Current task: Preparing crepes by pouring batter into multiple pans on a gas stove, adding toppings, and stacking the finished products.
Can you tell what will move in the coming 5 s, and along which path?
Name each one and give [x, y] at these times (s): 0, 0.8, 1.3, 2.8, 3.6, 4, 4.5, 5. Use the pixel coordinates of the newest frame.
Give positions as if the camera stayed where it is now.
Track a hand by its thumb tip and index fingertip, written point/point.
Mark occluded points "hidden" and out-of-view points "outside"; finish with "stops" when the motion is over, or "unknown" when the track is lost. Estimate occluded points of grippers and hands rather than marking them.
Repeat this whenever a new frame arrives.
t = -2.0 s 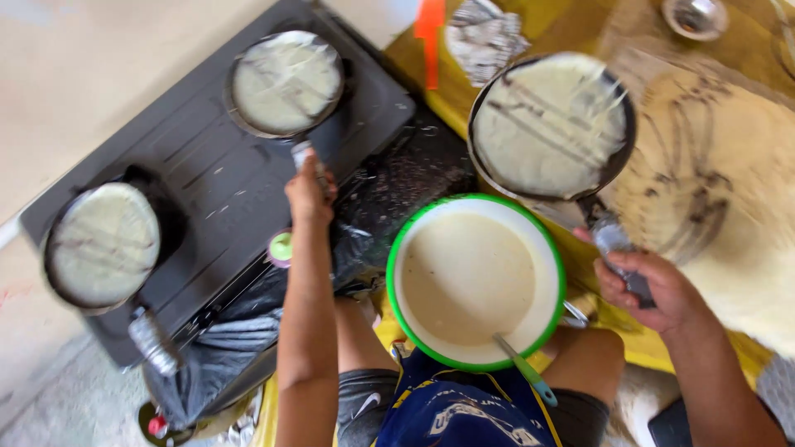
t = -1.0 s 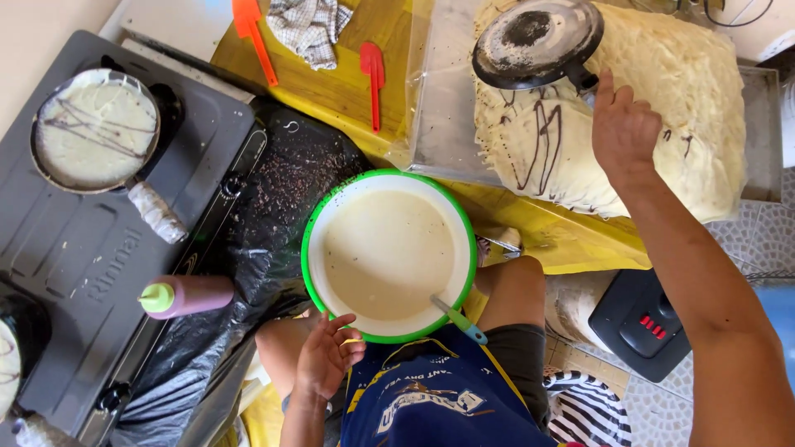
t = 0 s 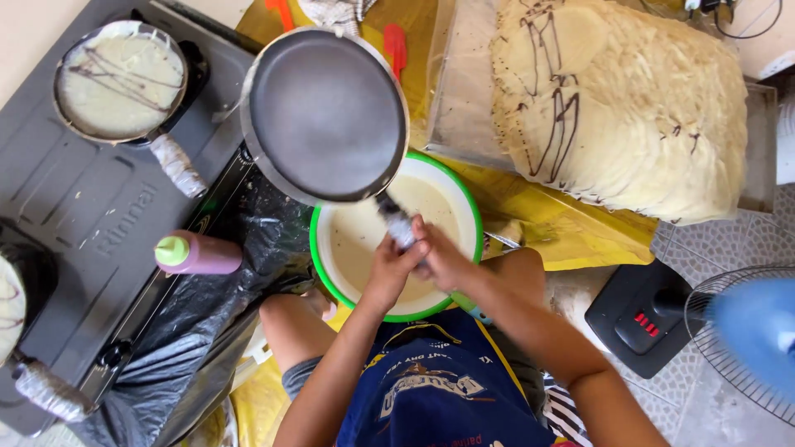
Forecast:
black frying pan with wrapped handle: [325, 118] [335, 174] [432, 205] [324, 287] [389, 271] [349, 257] [55, 379] [349, 250]
purple squeeze bottle with green cap: [201, 255] [201, 255] [201, 255] [204, 237] [458, 285] [428, 250] [212, 250] [207, 252]
ladle with green handle: [462, 300] [462, 300] [462, 300] [462, 300] [462, 300] [462, 300] [462, 300] [456, 280]
left hand: [428, 243]/[411, 223] [375, 294]/[373, 297] [418, 332]/[410, 331] [337, 370]/[345, 387] [377, 349]/[375, 365] [337, 356]/[342, 371] outside/[223, 441] [343, 342]/[335, 362]
right hand: [413, 211]/[405, 241] [576, 94]/[570, 80] [495, 165]/[506, 137] [186, 282]/[206, 227] [444, 311]/[446, 266] [391, 273]/[414, 217] [217, 285]/[215, 225] [477, 282]/[482, 284]

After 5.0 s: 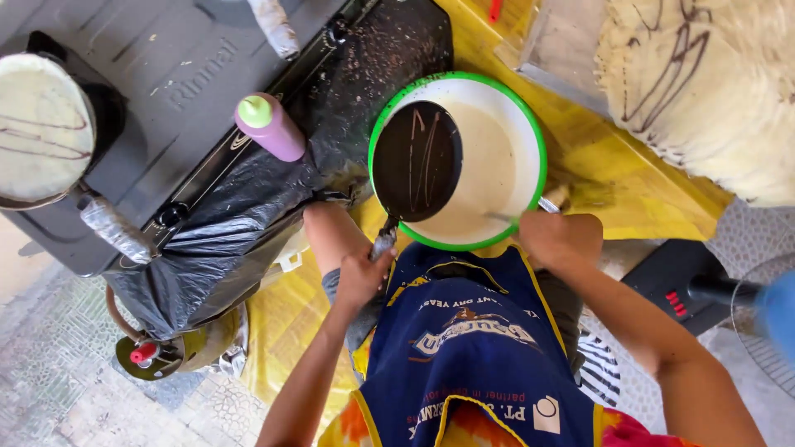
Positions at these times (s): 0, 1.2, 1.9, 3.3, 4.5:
black frying pan with wrapped handle: [417, 161] [418, 133] [474, 133] [475, 164] [447, 165]
ladle with green handle: [509, 220] [534, 136] [528, 160] [521, 221] [507, 238]
left hand: [395, 253]/[382, 271] [389, 207]/[392, 229] [434, 197]/[434, 222] [407, 236]/[383, 234] [348, 244]/[341, 227]
right hand: [528, 227]/[531, 231] [588, 190]/[585, 163] [582, 215]/[582, 186] [550, 243]/[545, 227] [312, 244]/[307, 225]

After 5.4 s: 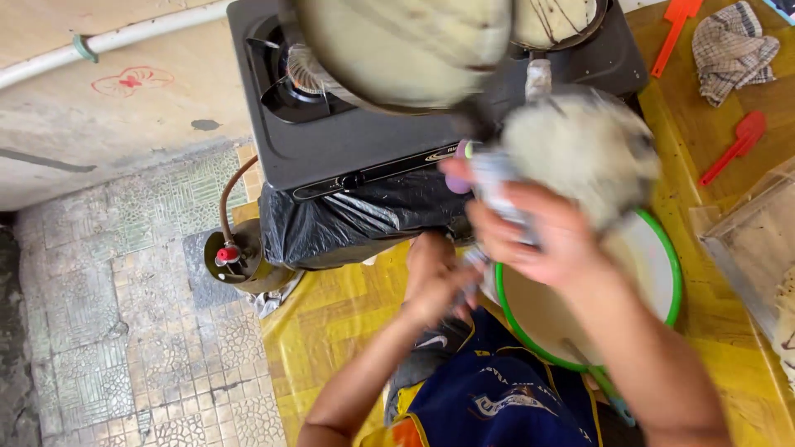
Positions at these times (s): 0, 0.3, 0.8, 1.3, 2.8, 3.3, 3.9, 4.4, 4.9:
black frying pan with wrapped handle: [579, 159] [317, 58] [300, 67] stops
black frying pan with wrapped handle: [400, 37] [711, 146] [785, 298] outside [353, 180] [544, 272] [593, 287] [285, 168] [519, 234]
purple squeeze bottle with green cap: [461, 169] [461, 169] [461, 169] [461, 169] [464, 164] [603, 335] [687, 390] [465, 172] [449, 167]
left hand: [482, 267]/[477, 291] [339, 158]/[347, 175] [280, 168]/[321, 174] [391, 251]/[409, 280] [392, 319]/[388, 309] [489, 340]/[475, 350] [527, 348]/[508, 355] [364, 311]/[361, 311] [467, 327]/[446, 334]
right hand: [498, 193]/[448, 169] [741, 362]/[695, 296] outside/[728, 394] outside [434, 183]/[481, 147] [575, 345]/[592, 305] [649, 380]/[674, 338] [448, 196]/[483, 158] [581, 355]/[583, 343]

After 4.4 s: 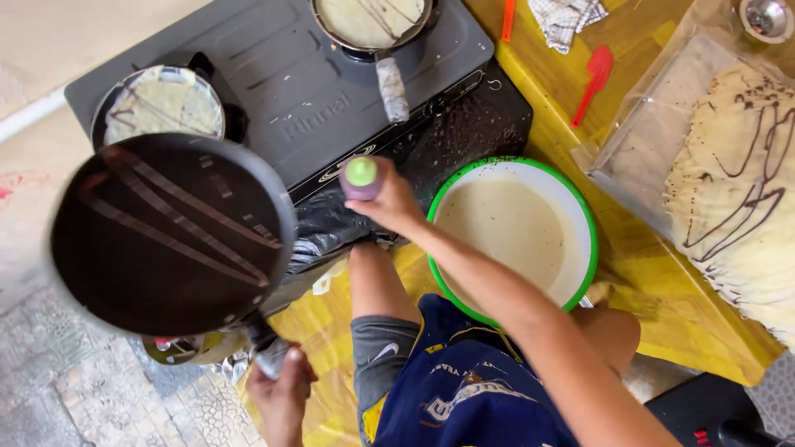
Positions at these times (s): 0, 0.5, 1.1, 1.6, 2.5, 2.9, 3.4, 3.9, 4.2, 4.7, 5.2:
black frying pan with wrapped handle: [171, 233] [436, 221] [482, 221] [499, 214] [499, 202] [552, 195] [562, 248] [577, 249] [531, 236] [534, 249] [540, 242]
ladle with green handle: [544, 321] [544, 321] [567, 290] [606, 284] [610, 233] [594, 260] [596, 254] [628, 247] [600, 281] [545, 312] [552, 320]
left hand: [300, 348]/[299, 348] [411, 326]/[394, 339] [444, 297]/[425, 312] [445, 270]/[420, 279] [456, 281]/[459, 299] [494, 263]/[491, 284] [497, 293]/[481, 305] [497, 303]/[485, 318] [465, 293]/[439, 290] [451, 289]/[440, 294] [457, 289]/[445, 291]
right hand: [352, 207]/[373, 161] [535, 310]/[534, 298] [582, 308]/[581, 304] [647, 321]/[655, 299] [664, 296]/[662, 271] [653, 323]/[647, 298] [622, 310]/[635, 286] [657, 318]/[679, 298] [634, 332]/[639, 316] [567, 331]/[564, 332] [563, 332]/[565, 329]

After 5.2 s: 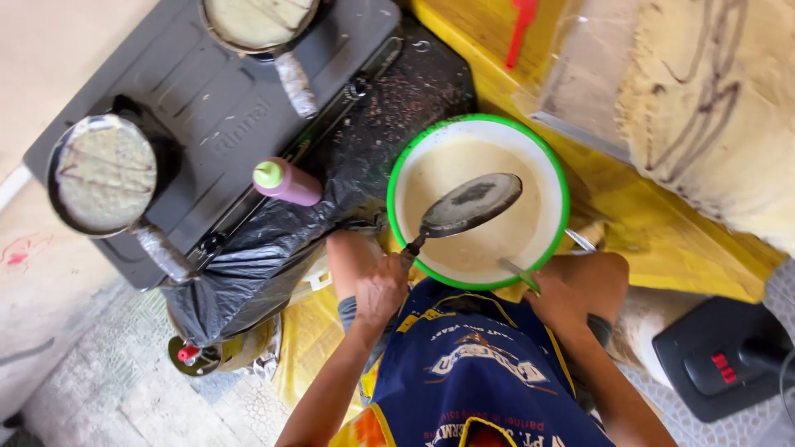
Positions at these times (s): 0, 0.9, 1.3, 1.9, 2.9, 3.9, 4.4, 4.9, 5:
black frying pan with wrapped handle: [257, 12] outside outside [738, 11] [265, 172] [440, 218] [449, 204] [125, 274] [104, 294]
black frying pan with wrapped handle: [471, 205] [403, 120] outside [266, 30] stops
purple squeeze bottle with green cap: [288, 183] [288, 183] [288, 183] [288, 183] hidden [483, 195] [539, 251] [292, 176] [281, 177]
left hand: [405, 267]/[395, 270] [390, 207]/[392, 222] [297, 61]/[313, 78] [401, 233]/[431, 261] [387, 275]/[379, 266] [429, 301]/[422, 312] [436, 294]/[427, 307] [271, 347]/[274, 352] [260, 356]/[269, 363]
right hand: [529, 286]/[533, 282] [301, 25]/[299, 38] [590, 152]/[564, 138] [748, 168]/[779, 130] [383, 241]/[374, 259] [480, 236]/[489, 187] [511, 266]/[532, 219] [293, 204]/[306, 156] [281, 207]/[289, 155]

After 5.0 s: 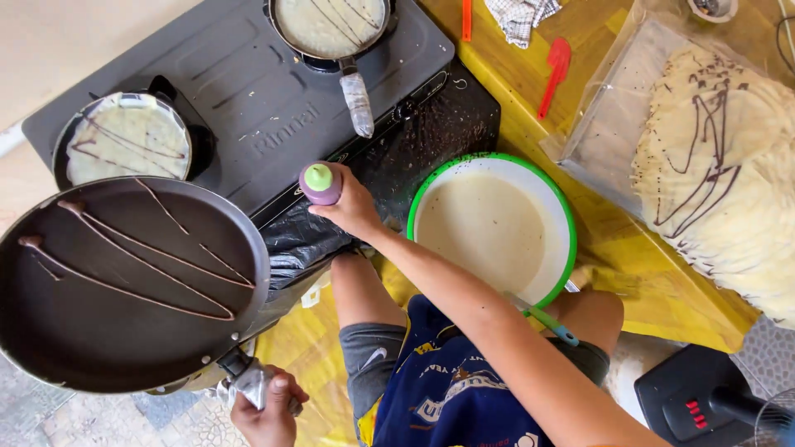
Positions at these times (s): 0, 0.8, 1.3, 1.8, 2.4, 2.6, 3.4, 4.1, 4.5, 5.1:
black frying pan with wrapped handle: [128, 284] [456, 215] [470, 212] [458, 197] [489, 175] [510, 218] [506, 212] [508, 234] [512, 238] [492, 226]
ladle with green handle: [537, 314] [556, 265] [572, 265] [570, 217] [556, 247] [551, 229] [602, 241] [540, 299] [539, 302] hidden
left hand: [283, 370]/[289, 379] [424, 294]/[402, 310] [438, 272]/[420, 288] [430, 259]/[425, 283] [467, 271]/[464, 286] [469, 261]/[459, 286] [465, 292]/[446, 302] [433, 271]/[427, 281] [436, 277]/[428, 286] [426, 274]/[418, 266]
right hand: [313, 213]/[330, 163] [584, 284]/[582, 287] [614, 302]/[613, 279] [613, 267]/[610, 241] [616, 297]/[605, 274] [596, 283]/[596, 258] [634, 305]/[649, 285] [560, 316]/[556, 304] [547, 318]/[552, 301] [257, 261]/[267, 251]

